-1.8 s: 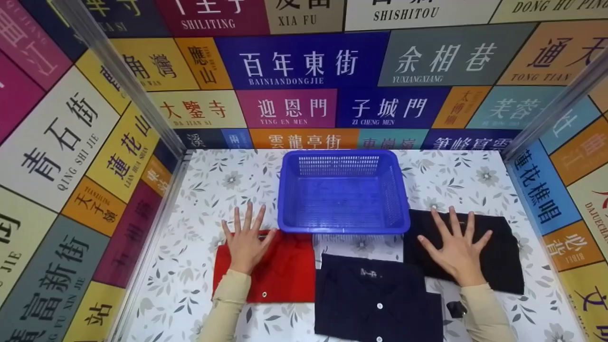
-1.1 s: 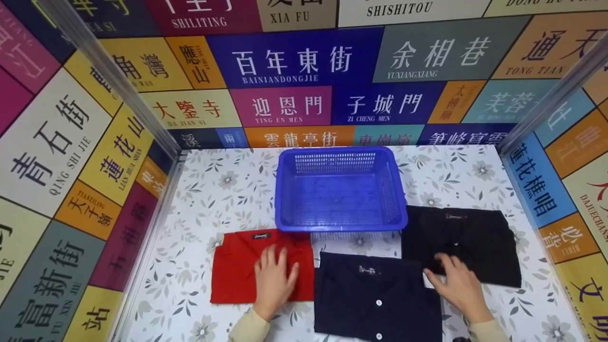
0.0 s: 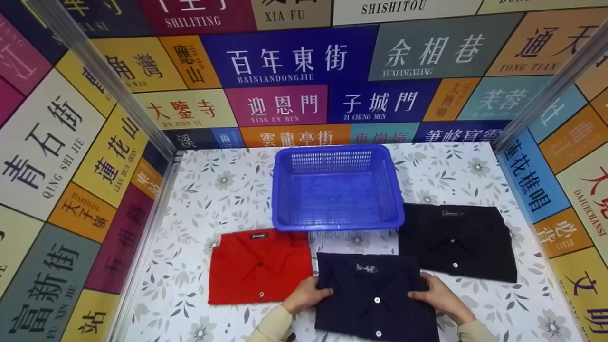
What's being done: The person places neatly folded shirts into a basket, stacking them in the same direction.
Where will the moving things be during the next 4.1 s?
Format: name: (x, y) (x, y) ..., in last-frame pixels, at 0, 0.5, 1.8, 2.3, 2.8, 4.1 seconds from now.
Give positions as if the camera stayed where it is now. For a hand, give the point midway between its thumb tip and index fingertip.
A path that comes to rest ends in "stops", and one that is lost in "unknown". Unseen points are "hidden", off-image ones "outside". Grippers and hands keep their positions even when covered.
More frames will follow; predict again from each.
navy folded shirt: (375, 296) (370, 286) (343, 214) (338, 188) (334, 195) (333, 196)
left hand: (335, 284) (332, 279) (304, 212) (296, 186) (293, 196) (298, 201)
right hand: (415, 280) (416, 264) (396, 201) (390, 177) (381, 181) (427, 199)

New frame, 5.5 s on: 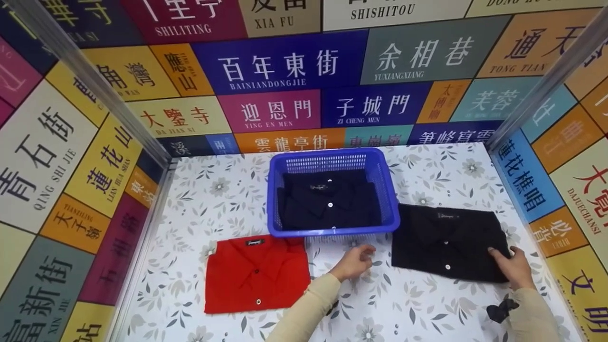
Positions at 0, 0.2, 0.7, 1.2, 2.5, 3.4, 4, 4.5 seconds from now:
black folded shirt: (449, 243) (450, 244) (449, 247) (443, 262) (438, 266) (397, 246) (356, 223) (340, 199)
left hand: (378, 252) (388, 246) (402, 248) (404, 253) (400, 265) (355, 244) (312, 215) (294, 192)

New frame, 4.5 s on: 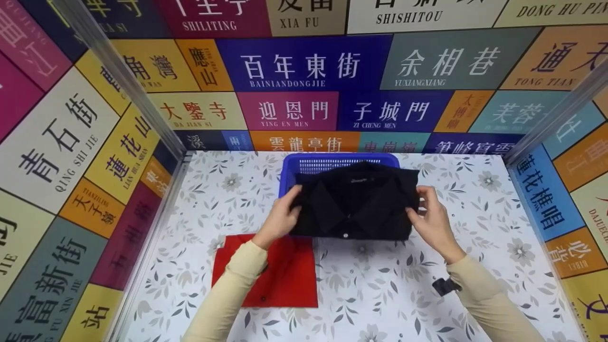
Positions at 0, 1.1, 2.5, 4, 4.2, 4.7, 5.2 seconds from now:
left hand: (307, 192) (300, 192) (299, 201) (227, 245) (222, 248) (226, 255) (232, 253)
right hand: (417, 195) (397, 191) (386, 208) (341, 254) (335, 256) (320, 261) (309, 262)

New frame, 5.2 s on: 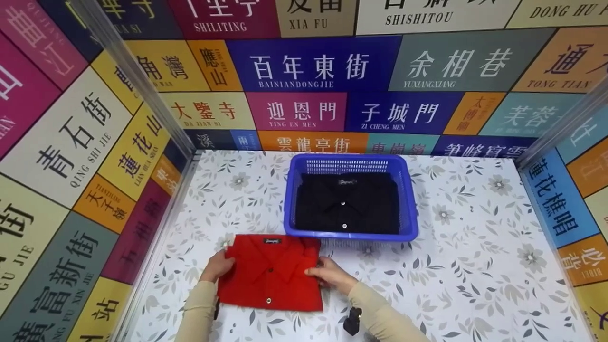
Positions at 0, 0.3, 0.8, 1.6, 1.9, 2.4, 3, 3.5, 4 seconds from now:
red folded shirt: (271, 273) (272, 274) (276, 276) (292, 275) (302, 268) (320, 253) (341, 235) (352, 211) (351, 194)
left hand: (238, 251) (240, 253) (243, 260) (255, 266) (264, 261) (282, 243) (300, 225) (308, 201) (306, 187)
right hand: (314, 262) (320, 257) (322, 257) (337, 266) (351, 261) (373, 246) (397, 228) (410, 205) (407, 187)

